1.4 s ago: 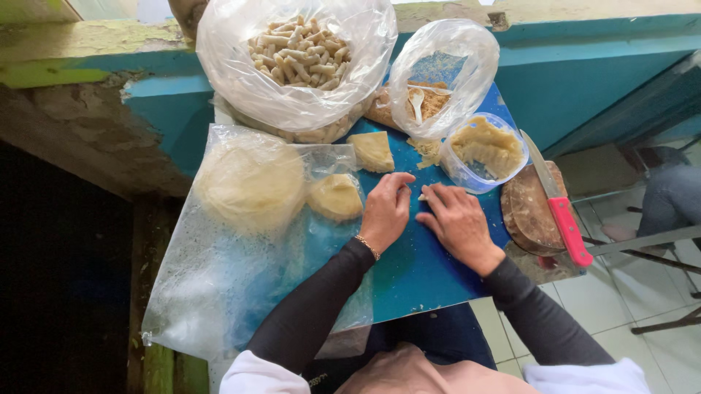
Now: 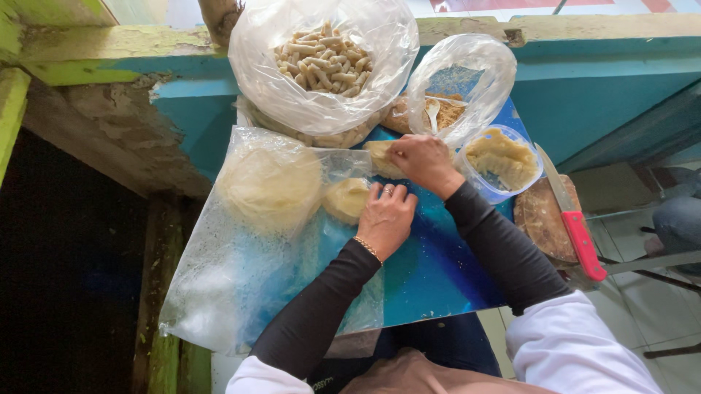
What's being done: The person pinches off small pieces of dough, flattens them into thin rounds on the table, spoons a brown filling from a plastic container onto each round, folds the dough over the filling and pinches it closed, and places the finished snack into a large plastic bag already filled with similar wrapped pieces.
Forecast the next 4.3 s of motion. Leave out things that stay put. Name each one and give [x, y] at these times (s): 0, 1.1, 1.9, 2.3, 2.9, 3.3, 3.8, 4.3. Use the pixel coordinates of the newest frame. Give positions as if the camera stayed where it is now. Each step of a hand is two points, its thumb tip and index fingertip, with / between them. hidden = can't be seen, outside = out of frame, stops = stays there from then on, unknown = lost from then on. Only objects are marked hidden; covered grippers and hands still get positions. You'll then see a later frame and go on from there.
thin pastry wrapper piece: hidden [393, 160] [435, 241] [446, 244] stops
left hand: [405, 209]/[406, 206] [387, 188]/[387, 172] [405, 201]/[408, 196] [418, 246]/[418, 244] [421, 250]/[422, 245] [420, 254]/[420, 249] stops
right hand: [388, 158]/[392, 154] [389, 152]/[391, 146] [451, 265]/[448, 255] [485, 236]/[482, 219] [483, 197]/[487, 178] [479, 191]/[492, 176] [464, 235]/[438, 219] [466, 224]/[448, 219]

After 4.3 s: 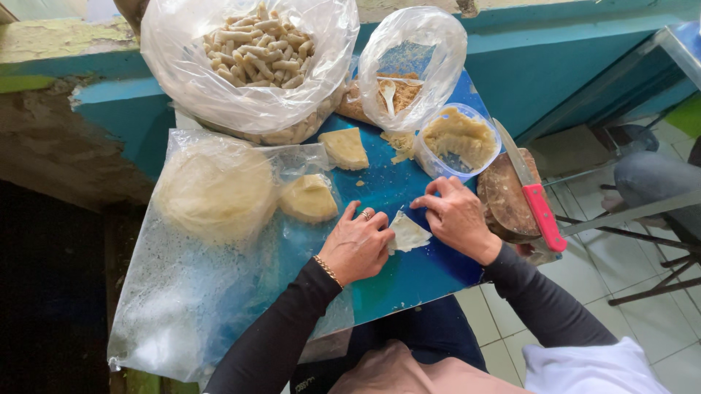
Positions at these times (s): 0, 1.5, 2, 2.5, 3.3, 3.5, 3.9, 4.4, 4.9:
white plastic spoon: [389, 97] [383, 87] [390, 96] [401, 120] [423, 168] [424, 221] [429, 223] [434, 214] [411, 94]
left hand: [383, 248]/[382, 244] [380, 243]/[377, 241] [379, 244]/[374, 242] [378, 241]/[373, 240] [378, 217]/[386, 202] [396, 241]/[408, 221] [401, 256]/[413, 235] [398, 246]/[401, 232] [386, 241]/[379, 236]
right hand: [429, 211]/[411, 208] [389, 101]/[397, 96] [389, 83]/[406, 84] [403, 70]/[403, 79] [451, 166]/[447, 166] [445, 214]/[443, 210] [447, 220]/[446, 214] [457, 208]/[456, 205] [423, 93]/[419, 93]

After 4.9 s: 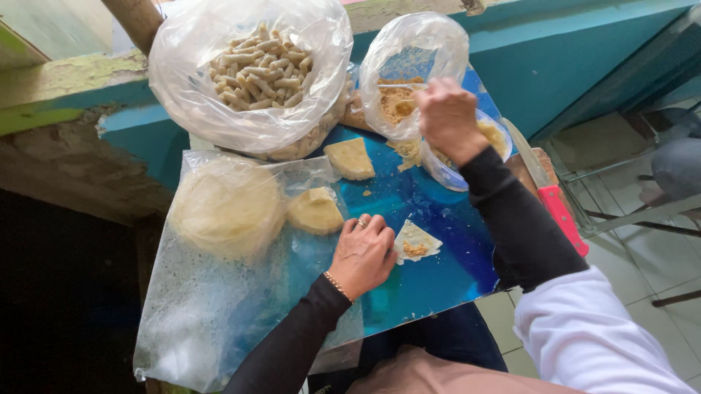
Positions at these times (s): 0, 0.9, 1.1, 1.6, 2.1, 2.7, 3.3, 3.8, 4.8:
thin pastry wrapper piece: [415, 243] [414, 245] [414, 243] [411, 236] [410, 237] [411, 233] [410, 232] [403, 228] [339, 106]
left hand: [393, 253]/[385, 249] [407, 262]/[405, 246] [404, 262]/[403, 254] [405, 246]/[405, 243] [404, 234]/[398, 223] [407, 237]/[403, 237] [405, 243]/[402, 237] [395, 224]/[400, 213] [382, 229]/[392, 222]
right hand: [424, 101]/[420, 102] [425, 257]/[431, 245] [423, 266]/[424, 248] [416, 250]/[419, 241] [418, 258]/[418, 246] [417, 253]/[420, 240] [419, 243]/[423, 236] [410, 250]/[409, 222] [316, 99]/[324, 96]

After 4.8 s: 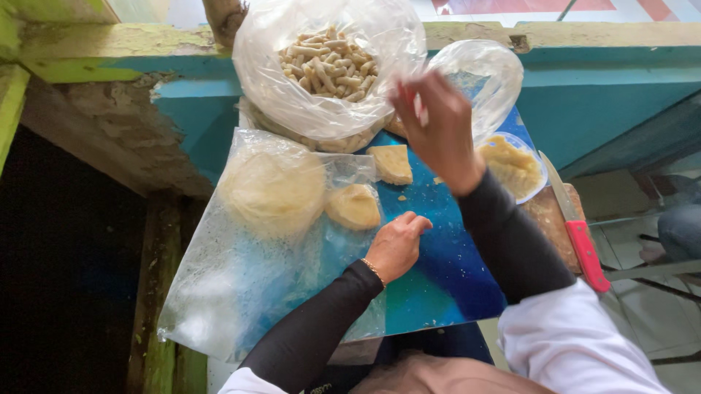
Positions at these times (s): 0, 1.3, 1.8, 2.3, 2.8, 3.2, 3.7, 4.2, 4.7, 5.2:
thin pastry wrapper piece: hidden [406, 139] [433, 250] [450, 257] stops
left hand: [417, 234]/[427, 228] [387, 203]/[390, 178] [399, 215]/[405, 204] [427, 269]/[428, 266] [428, 276]/[429, 268] [426, 274]/[426, 267] stops
right hand: [395, 97]/[404, 95] [425, 130]/[423, 130] [460, 263]/[448, 254] [513, 213]/[520, 190] [489, 214]/[485, 188] [486, 216]/[485, 193] [483, 248]/[472, 224] [469, 251]/[448, 228] [477, 239]/[458, 229] [461, 242]/[452, 235]

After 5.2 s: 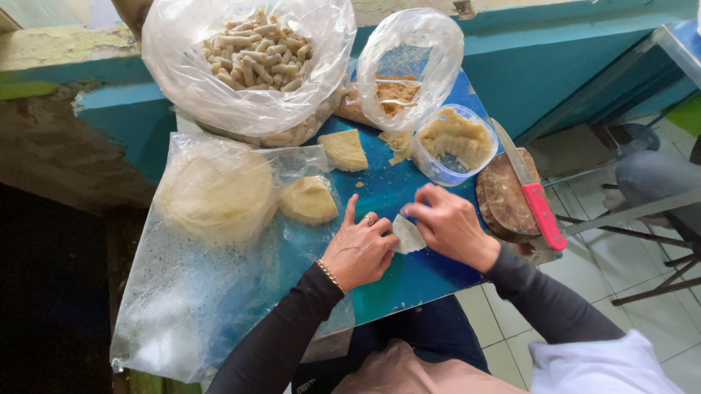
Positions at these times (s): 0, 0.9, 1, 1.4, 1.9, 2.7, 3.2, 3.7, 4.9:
white plastic spoon: [395, 102] [392, 101] [400, 90] [404, 91] [413, 91] [427, 197] [422, 227] [422, 226] [397, 103]
left hand: [386, 255]/[387, 250] [388, 258]/[387, 251] [386, 256]/[382, 252] [387, 248]/[387, 245] [386, 244]/[387, 242] [382, 231]/[386, 225] [390, 252]/[406, 241] [390, 248]/[399, 241] [382, 246]/[388, 233]
right hand: [419, 220]/[409, 214] [400, 104]/[403, 101] [407, 96]/[406, 97] [425, 80]/[419, 83] [438, 84]/[430, 83] [457, 189]/[449, 189] [443, 216]/[437, 215] [446, 214]/[440, 213] [427, 222]/[428, 216]

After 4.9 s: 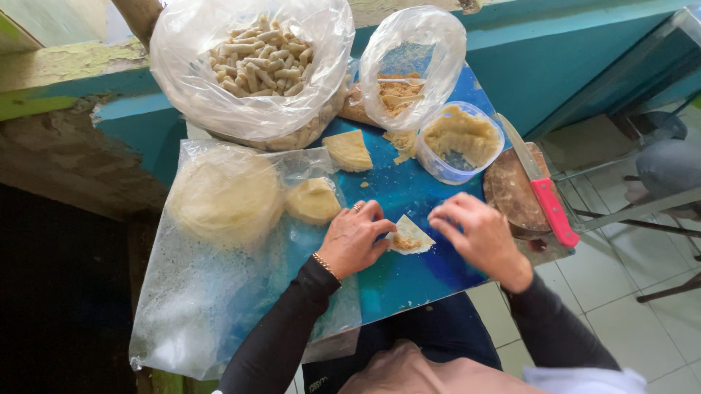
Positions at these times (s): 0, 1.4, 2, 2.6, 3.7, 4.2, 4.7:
thin pastry wrapper piece: [410, 238] [411, 237] [410, 237] [408, 228] [408, 224] [410, 224] [406, 218]
left hand: [388, 246]/[393, 233] [391, 240]/[386, 238] [398, 256]/[399, 243] [401, 238]/[401, 236] [403, 231]/[399, 230] [402, 231]/[401, 228] [397, 219]/[403, 209]
right hand: [432, 221]/[433, 215] [429, 244]/[435, 239] [420, 258]/[422, 241] [410, 240]/[416, 234] [412, 242]/[417, 232] [411, 234]/[415, 225] [408, 242]/[407, 217]

